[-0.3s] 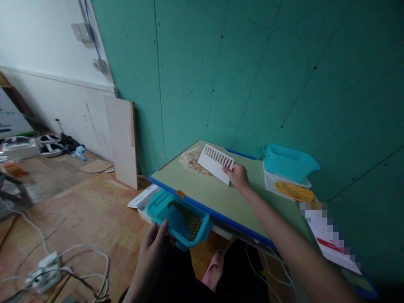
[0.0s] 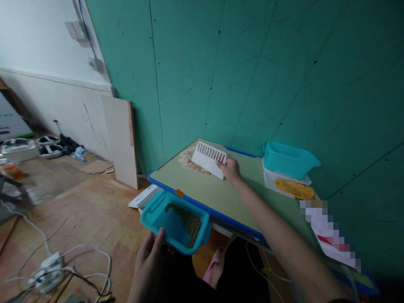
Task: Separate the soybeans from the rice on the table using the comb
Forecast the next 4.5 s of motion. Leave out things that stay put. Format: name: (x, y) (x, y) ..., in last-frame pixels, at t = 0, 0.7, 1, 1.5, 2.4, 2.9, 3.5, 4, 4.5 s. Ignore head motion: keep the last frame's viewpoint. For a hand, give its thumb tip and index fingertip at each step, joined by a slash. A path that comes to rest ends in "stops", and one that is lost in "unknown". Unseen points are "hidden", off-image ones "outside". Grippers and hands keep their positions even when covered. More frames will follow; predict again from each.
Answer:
white slotted plastic comb: (209, 159) (205, 160) (203, 162) (201, 162) (197, 163) (196, 164) (194, 165) (194, 168) (197, 173)
right hand: (216, 163)/(217, 165) (213, 164)/(214, 167) (211, 165)/(212, 169) (209, 166)/(210, 167) (205, 167)/(205, 168) (205, 168)/(205, 169) (203, 169)/(204, 171) (204, 172)/(206, 175) (205, 175)/(206, 174)

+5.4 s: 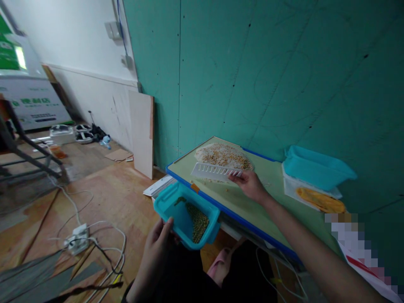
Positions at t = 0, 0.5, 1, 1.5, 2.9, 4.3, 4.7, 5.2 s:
white slotted plastic comb: (217, 173) (215, 175) (218, 180) (228, 191) (235, 180) (234, 204) (233, 175) (225, 175)
turquoise container with clip handles: (187, 215) (188, 216) (195, 220) (208, 229) (203, 224) stops
left hand: (174, 219)/(176, 225) (175, 220)/(176, 228) (182, 223)/(182, 230) (194, 229)/(194, 236) (190, 226)/(190, 237) stops
right hand: (227, 177)/(227, 177) (226, 180)/(226, 180) (230, 185)/(229, 184) (241, 196)/(238, 196) (247, 186)/(244, 186) (248, 213)/(242, 209) (244, 183)/(242, 184) (236, 182)/(233, 181)

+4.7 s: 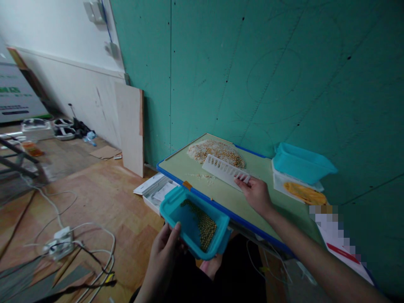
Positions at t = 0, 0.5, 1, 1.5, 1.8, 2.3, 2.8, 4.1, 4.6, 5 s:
white slotted plastic comb: (225, 172) (217, 172) (215, 177) (216, 183) (218, 190) (215, 196) (173, 180) (242, 173) (234, 168) (224, 156)
turquoise container with clip handles: (194, 221) (194, 222) (194, 222) (194, 221) (195, 222) (196, 223) (192, 228) (196, 224) (195, 222) (190, 213)
left hand: (181, 224)/(183, 230) (180, 224)/(181, 233) (180, 224)/(181, 231) (181, 224)/(181, 232) (181, 223)/(181, 233) (182, 225)/(182, 235) (184, 226)/(183, 232) (182, 226)/(183, 232) (183, 225)/(183, 230) (181, 216)/(179, 221)
right hand: (236, 179)/(234, 181) (228, 178)/(225, 177) (228, 183)/(226, 184) (229, 190)/(226, 191) (231, 200)/(227, 200) (228, 208)/(222, 203) (192, 195)/(186, 190) (251, 185)/(252, 191) (240, 174)/(240, 178) (231, 161)/(232, 163)

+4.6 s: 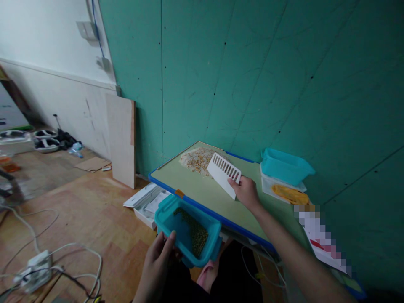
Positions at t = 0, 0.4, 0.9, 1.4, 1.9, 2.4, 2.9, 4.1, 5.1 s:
white slotted plastic comb: (224, 174) (215, 163) (210, 162) (208, 163) (204, 165) (202, 165) (197, 165) (192, 164) (203, 178)
turquoise container with clip handles: (187, 230) (182, 221) (178, 216) (178, 219) (177, 218) (175, 217) (169, 213) (172, 216) (169, 216)
left hand: (176, 234)/(176, 240) (173, 224)/(172, 230) (170, 222)/(170, 226) (171, 229)/(171, 231) (169, 225)/(168, 231) (166, 222)/(164, 226) (158, 218)/(156, 225) (163, 220)/(162, 226) (158, 221)/(157, 229)
right hand: (229, 179)/(230, 183) (221, 167)/(222, 169) (216, 165)/(218, 168) (215, 167)/(216, 168) (212, 167)/(213, 169) (209, 169)/(209, 169) (204, 171)/(204, 170) (199, 169)/(199, 169) (213, 183)/(212, 182)

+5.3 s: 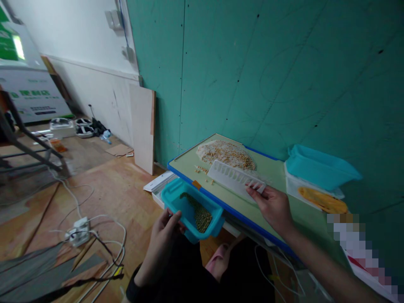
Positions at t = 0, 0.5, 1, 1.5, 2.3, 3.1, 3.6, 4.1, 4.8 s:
white slotted plastic comb: (235, 180) (231, 184) (219, 173) (210, 172) (186, 159) (211, 159) (209, 159) (208, 160) (202, 162)
turquoise container with clip handles: (193, 209) (194, 208) (183, 201) (172, 189) (164, 183) (181, 203) (189, 203) stops
left hand: (183, 211)/(181, 218) (185, 209)/(183, 215) (174, 202)/(173, 207) (163, 190)/(161, 196) (154, 183)/(151, 190) (169, 202)/(167, 208) (178, 202)/(174, 209) (178, 201)/(173, 208) (176, 200)/(172, 207)
right hand: (247, 188)/(245, 186) (243, 194)/(239, 193) (230, 182)/(228, 182) (220, 180)/(218, 180) (195, 165)/(193, 167) (218, 164)/(218, 165) (216, 165)/(215, 165) (214, 166)/(214, 165) (211, 168)/(209, 167)

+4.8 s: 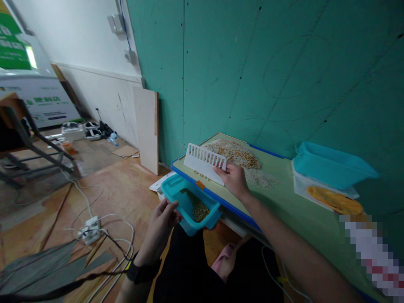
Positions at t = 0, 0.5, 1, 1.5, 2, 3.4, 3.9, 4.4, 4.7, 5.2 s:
white slotted plastic comb: (205, 162) (205, 165) (216, 169) (222, 183) (215, 171) (246, 177) (243, 179) (243, 185) (243, 187) (253, 197)
turquoise container with clip handles: (191, 203) (191, 202) (192, 203) (192, 204) (190, 202) (205, 214) (205, 214) (205, 215) (206, 215) (210, 218)
left hand: (180, 201)/(176, 207) (180, 201)/(175, 207) (181, 202)/(178, 209) (182, 202)/(181, 207) (180, 200)/(176, 206) (195, 218)/(193, 224) (195, 217)/(193, 223) (195, 216)/(192, 223) (195, 216)/(193, 222) (199, 217)/(197, 224)
right hand: (214, 168)/(213, 167) (214, 170)/(212, 168) (225, 176)/(223, 177) (233, 190)/(230, 189) (224, 179)/(221, 179) (258, 184)/(256, 183) (255, 188)/(253, 187) (256, 193)/(254, 193) (256, 196)/(254, 194) (268, 208)/(264, 207)

